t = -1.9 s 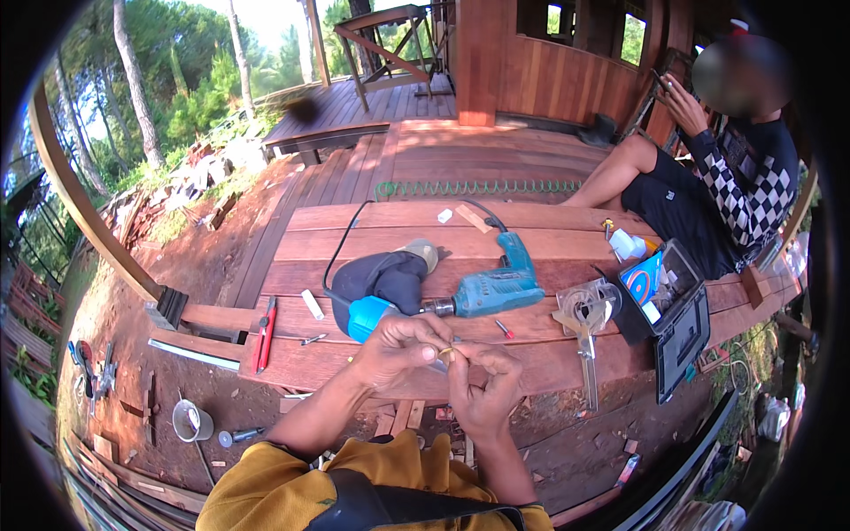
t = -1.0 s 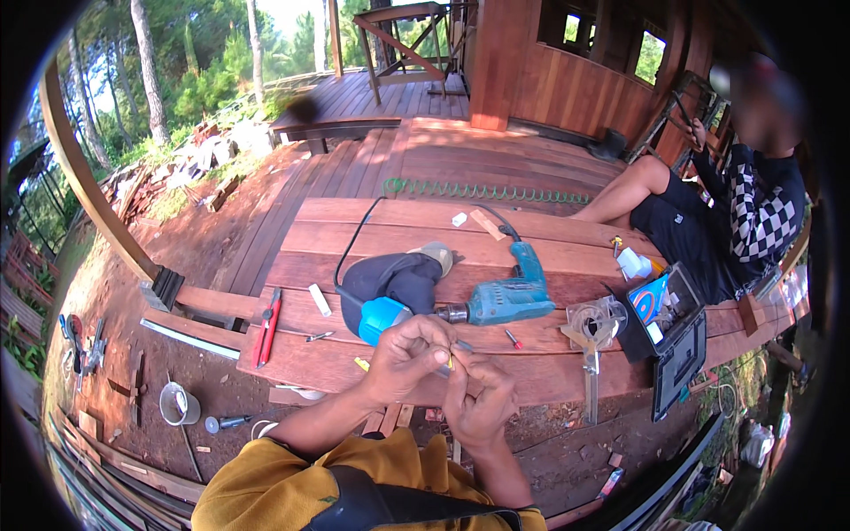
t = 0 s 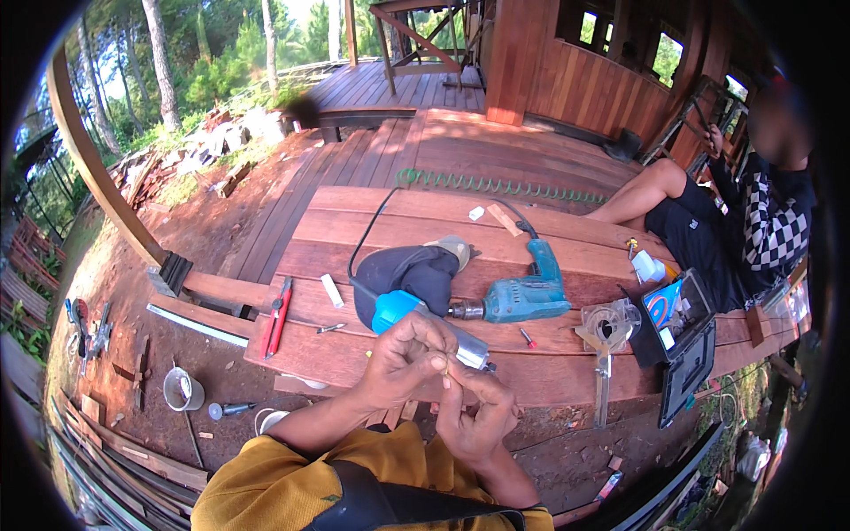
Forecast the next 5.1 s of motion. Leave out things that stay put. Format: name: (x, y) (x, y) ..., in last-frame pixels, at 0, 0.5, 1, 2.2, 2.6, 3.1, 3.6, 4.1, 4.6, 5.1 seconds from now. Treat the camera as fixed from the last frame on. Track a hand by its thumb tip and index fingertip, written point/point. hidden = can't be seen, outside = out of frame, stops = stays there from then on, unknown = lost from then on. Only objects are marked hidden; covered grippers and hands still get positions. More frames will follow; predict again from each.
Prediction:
blue and silver trim router: (422, 329) (422, 329) (422, 329) (422, 329) (422, 329) (422, 329) (416, 327) (388, 314) (387, 305) (393, 305)
small rolled yellow shim: (444, 370) (457, 340) (439, 389) (505, 412) (506, 410) (501, 410) (524, 393) (474, 338) (457, 309) (460, 313)
left hand: (441, 357)/(435, 351) (448, 358)/(456, 336) (430, 378)/(437, 390) (487, 421)/(500, 413) (489, 420)/(503, 412) (491, 417)/(496, 408) (471, 384)/(480, 361) (436, 344)/(437, 321) (437, 332)/(441, 305) (449, 330)/(445, 302)
right hand: (446, 374)/(468, 368) (458, 353)/(480, 346) (460, 409)/(456, 400) (494, 420)/(507, 414) (498, 419)/(510, 412) (495, 414)/(506, 412) (520, 394)/(525, 394) (468, 343)/(476, 335) (462, 316)/(463, 307) (467, 311)/(467, 306)

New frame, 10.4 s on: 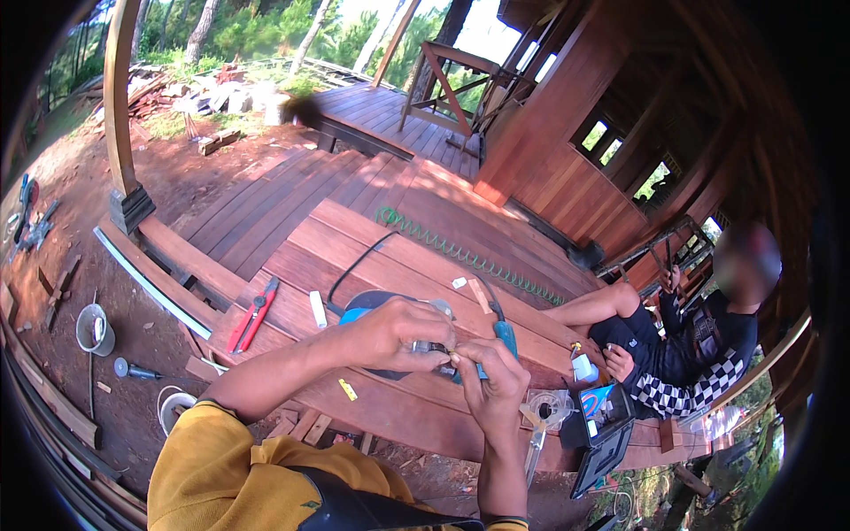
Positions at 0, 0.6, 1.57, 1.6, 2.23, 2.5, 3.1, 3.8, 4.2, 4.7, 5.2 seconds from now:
blue and silver trim router: (389, 335) (390, 324) (389, 331) (389, 327) (396, 336) (395, 363) (399, 372) stops
small rolled yellow shim: (450, 354) (454, 340) (450, 352) (450, 346) (477, 354) (494, 435) (458, 449) (465, 455) (465, 455) (457, 452) (454, 446)
left hand: (440, 362)/(444, 348) (443, 351)/(448, 333) (437, 360)/(444, 346) (437, 359)/(444, 346) (440, 366)/(451, 347) (425, 427)/(436, 418) (454, 451)/(463, 442) (462, 457)/(467, 450) (462, 459)/(464, 452) (451, 453)/(456, 448) (443, 449)/(460, 427)
right hand: (457, 358)/(462, 349) (460, 345)/(463, 338) (447, 353)/(458, 349) (447, 352)/(459, 348) (475, 360)/(481, 357) (496, 439)/(498, 436) (450, 447)/(456, 447) (460, 450)/(463, 452) (461, 450)/(463, 453) (452, 447)/(457, 449) (449, 445)/(462, 444)

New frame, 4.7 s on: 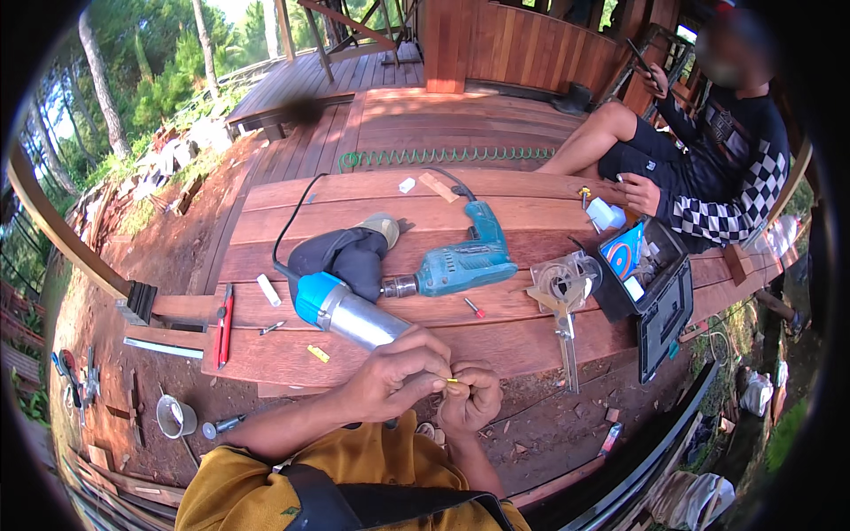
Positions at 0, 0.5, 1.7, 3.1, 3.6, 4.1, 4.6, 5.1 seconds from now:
blue and silver trim router: (352, 316) (352, 316) (322, 306) (337, 299) (339, 300) (330, 300) (325, 298) (325, 295)
small rolled yellow shim: (452, 381) (451, 374) (369, 321) (399, 310) (403, 307) (382, 308) (370, 300) (369, 296)
left hand: (441, 385)/(445, 379) (431, 383)/(438, 352) (381, 329)/(352, 302) (396, 316)/(380, 288) (398, 317)/(383, 289) (389, 319)/(369, 289) (378, 319)/(354, 287) (376, 312)/(356, 281)
right hand: (445, 376)/(456, 376) (446, 373)/(458, 368) (375, 321)/(375, 317) (401, 313)/(402, 299) (404, 312)/(405, 299) (389, 317)/(386, 297) (376, 316)/(374, 295) (380, 313)/(366, 293)

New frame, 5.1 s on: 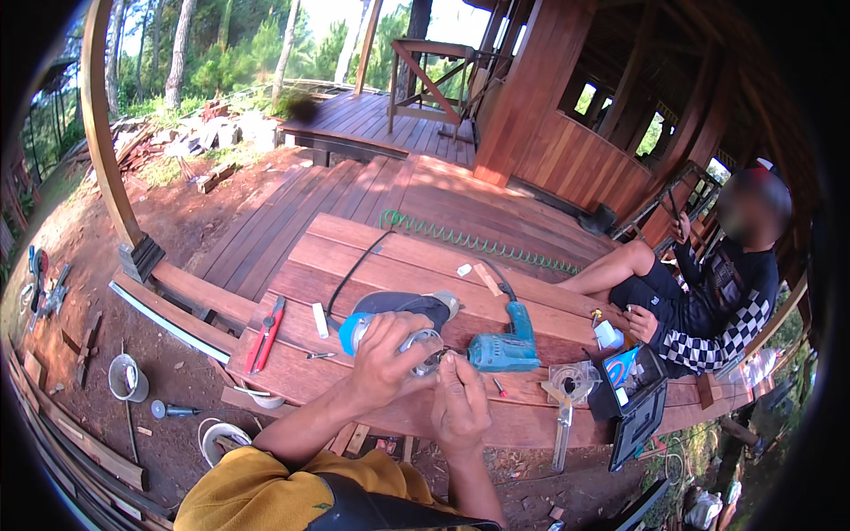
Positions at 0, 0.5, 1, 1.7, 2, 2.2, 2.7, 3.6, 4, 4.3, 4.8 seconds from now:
blue and silver trim router: (392, 344) (387, 349) (389, 346) (386, 352) (396, 354) (398, 356) (401, 355) (402, 357) (399, 355) (404, 345) (407, 347)
small rolled yellow shim: (442, 357) (428, 365) (436, 361) (410, 370) (427, 379) (435, 382) (450, 386) (456, 392) (447, 385) (463, 360) (464, 376)
red router bit with steel shank: (499, 386) (499, 386) (499, 386) (499, 388) (497, 388) (467, 399) (472, 400) (467, 399) (490, 395) (480, 374) (471, 382)
left hand: (437, 371)/(437, 342) (430, 378)/(425, 347) (434, 373)/(432, 346) (421, 387)/(419, 356) (427, 391)/(430, 367) (432, 393)/(437, 370) (442, 395)/(447, 373) (443, 396)/(452, 378) (441, 392)/(444, 374) (451, 382)/(452, 350) (452, 385)/(456, 364)
right hand: (444, 373)/(446, 355) (439, 379)/(437, 361) (445, 380)/(439, 361) (498, 400)/(509, 389) (498, 396)/(501, 387) (471, 407)/(473, 397) (468, 405)/(473, 392) (467, 408)/(470, 396) (490, 399)/(491, 394) (473, 375)/(471, 368) (457, 382)/(463, 373)

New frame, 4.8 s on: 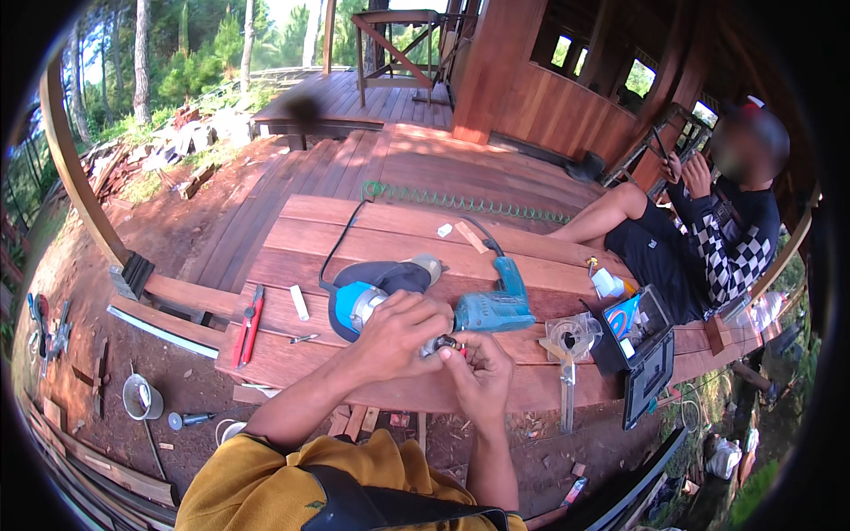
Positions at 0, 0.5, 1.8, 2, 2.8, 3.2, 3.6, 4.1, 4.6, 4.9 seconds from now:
blue and silver trim router: (386, 319) (368, 309) (359, 305) stops
small rolled yellow shim: (452, 342) (410, 319) (402, 315) stops
red router bit with steel shank: (460, 348) (435, 324) (413, 322) (413, 326) (417, 326) (414, 324) (410, 322) (412, 323) (407, 323) (434, 323)
left hand: (441, 353)/(441, 330) (413, 338)/(405, 308) (402, 332)/(390, 303) (403, 333)/(390, 306) stops
right hand: (445, 349)/(451, 339) (403, 335)/(421, 311) (395, 326)/(406, 305) (398, 327)/(405, 305) (400, 326)/(413, 313) (396, 329)/(408, 314) (395, 328)/(408, 312) (399, 331)/(410, 306) (394, 327)/(410, 305) (434, 324)/(434, 303)

